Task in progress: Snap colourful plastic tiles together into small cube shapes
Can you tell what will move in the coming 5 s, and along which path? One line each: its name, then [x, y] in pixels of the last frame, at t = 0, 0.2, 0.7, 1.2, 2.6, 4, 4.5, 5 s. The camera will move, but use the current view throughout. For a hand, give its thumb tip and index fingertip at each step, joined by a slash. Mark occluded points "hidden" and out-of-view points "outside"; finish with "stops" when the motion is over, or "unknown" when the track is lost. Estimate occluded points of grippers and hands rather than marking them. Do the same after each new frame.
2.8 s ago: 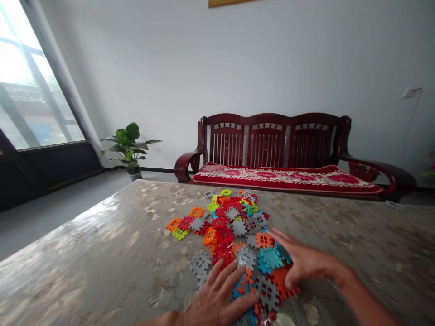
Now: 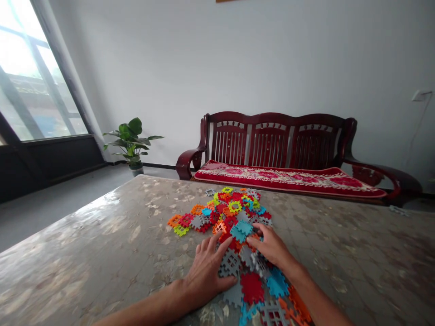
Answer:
pile of colourful plastic tiles: [232, 235] [233, 236] [232, 227] [228, 227] [230, 227] [222, 215] [222, 217] [223, 219]
left hand: [229, 282]/[233, 239] [232, 277]/[234, 236] [240, 263]/[243, 234] [235, 228]/[237, 210] [235, 310]/[247, 263] [205, 214]/[212, 207] [235, 275]/[240, 252] [238, 261]/[245, 247]
right hand: [249, 238]/[251, 225] [247, 234]/[247, 226] [243, 236]/[243, 227] [236, 210]/[235, 211] [246, 240]/[249, 244] [225, 209]/[224, 199] outside/[264, 258] [272, 270]/[261, 248]

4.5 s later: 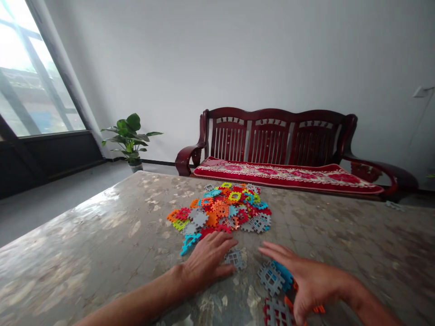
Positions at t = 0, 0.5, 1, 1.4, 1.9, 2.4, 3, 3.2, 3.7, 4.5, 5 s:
solid orange square tile: [315, 307] [315, 307] [315, 307] [315, 307] [315, 307] [315, 307] [315, 307] [315, 307] [315, 307] [287, 261] [238, 228]
grey window tile: [278, 313] [278, 313] [255, 267] hidden hidden hidden [222, 265] [222, 265] [222, 265] [216, 252] hidden
red triangular tile: hidden [237, 270] [237, 270] [237, 270] [237, 270] [237, 270] [237, 270] [237, 270] [237, 270] [224, 252] hidden
left hand: [234, 267]/[238, 245] [237, 254]/[243, 241] outside/[271, 276] [241, 277]/[252, 242] [254, 259]/[256, 248] [248, 243]/[257, 237] [228, 210]/[234, 200] [222, 195]/[220, 189] [228, 273]/[238, 247] [215, 254]/[220, 249] [194, 201]/[194, 198]
right hand: outside/[262, 252] [270, 263]/[259, 242] [289, 309]/[271, 243] [276, 266]/[273, 230] [272, 261]/[266, 237] [263, 244]/[255, 227] [255, 226]/[250, 209] [249, 204]/[248, 197] [297, 281]/[279, 248] [278, 253]/[275, 250] [257, 193]/[256, 191]

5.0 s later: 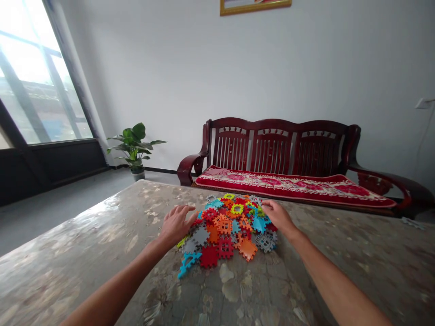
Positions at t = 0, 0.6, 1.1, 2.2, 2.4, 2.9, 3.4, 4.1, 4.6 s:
pile of colourful plastic tiles: [228, 228] [226, 232] [231, 239] [231, 247] [237, 252] [242, 251] [247, 251] [252, 247] [251, 246]
solid orange square tile: [247, 248] [247, 248] [247, 248] [247, 248] [247, 248] [247, 248] [247, 248] [269, 287] [265, 278]
left hand: [196, 214]/[195, 210] [188, 222]/[187, 215] [198, 224]/[198, 217] [205, 223]/[205, 214] [209, 220]/[210, 212] [197, 258]/[200, 233] [224, 257]/[222, 231] [268, 307]/[271, 260] [263, 303]/[264, 249]
right hand: [262, 206]/[260, 204] [239, 194]/[240, 193] [248, 210]/[246, 207] [226, 211]/[226, 213] [239, 209]/[237, 212] [267, 218]/[263, 217] [274, 234]/[271, 223] [303, 245]/[300, 244] [290, 285]/[288, 248]

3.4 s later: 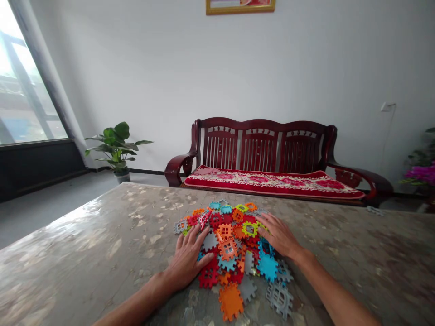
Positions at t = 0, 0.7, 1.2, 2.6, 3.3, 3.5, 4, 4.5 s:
pile of colourful plastic tiles: [232, 246] [236, 241] [236, 241] [230, 235] [231, 239] [231, 239] [233, 235] [233, 234]
solid orange square tile: [231, 302] [246, 274] [245, 267] [240, 236] [236, 240] [236, 240] [236, 240] hidden
left hand: [210, 253]/[209, 229] [250, 296]/[254, 252] [247, 293]/[248, 243] [237, 244]/[241, 217] [234, 229]/[240, 217] [237, 229]/[240, 214] [228, 282]/[234, 257] [230, 285]/[234, 253]
right hand: [258, 228]/[256, 218] [283, 237]/[281, 235] [271, 273]/[270, 240] [246, 229]/[243, 218] [255, 222]/[249, 211] [261, 218]/[254, 207] [247, 280]/[242, 240] [243, 292]/[238, 235]

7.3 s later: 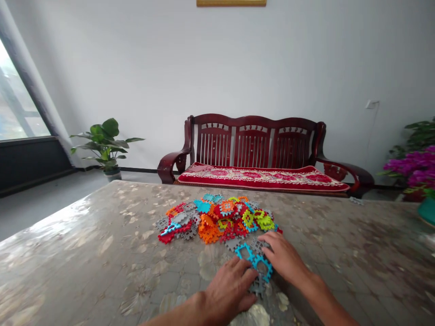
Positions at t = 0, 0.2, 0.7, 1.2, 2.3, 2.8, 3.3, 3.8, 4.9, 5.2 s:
pile of colourful plastic tiles: [219, 223] [218, 222] [219, 219] [219, 219] [219, 219] [216, 218] [221, 219] [218, 220] [228, 222] [229, 221]
left hand: [254, 302]/[259, 282] [242, 278]/[248, 256] [244, 267]/[248, 248] [244, 271]/[247, 247] [244, 272]/[251, 247] [242, 271]/[248, 246] [204, 211]/[209, 193] [175, 213]/[178, 205] [195, 209]/[197, 205] [202, 192]/[203, 190]
right hand: [265, 248]/[256, 241] [263, 251]/[257, 237] [268, 272]/[258, 258] [268, 285]/[261, 265] [263, 214]/[263, 206] [267, 228]/[263, 214] [269, 219]/[269, 212] [265, 217]/[264, 208] [271, 216]/[265, 215] [275, 213]/[269, 210]

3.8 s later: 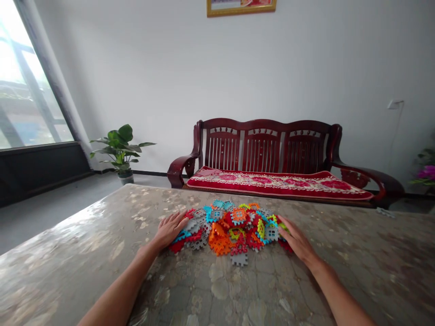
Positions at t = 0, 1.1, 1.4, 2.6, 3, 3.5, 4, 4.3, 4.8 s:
pile of colourful plastic tiles: [229, 229] [240, 232] [241, 230] [246, 231] stops
left hand: [185, 219]/[188, 211] [205, 216]/[207, 211] [212, 198]/[213, 196] unknown
right hand: [280, 228]/[278, 217] [287, 227]/[280, 225] [292, 224]/[283, 220] [289, 226]/[280, 220] [294, 224]/[286, 221] [301, 225]/[291, 222] [289, 232]/[283, 225] [295, 230]/[287, 223] [283, 235]/[279, 226]

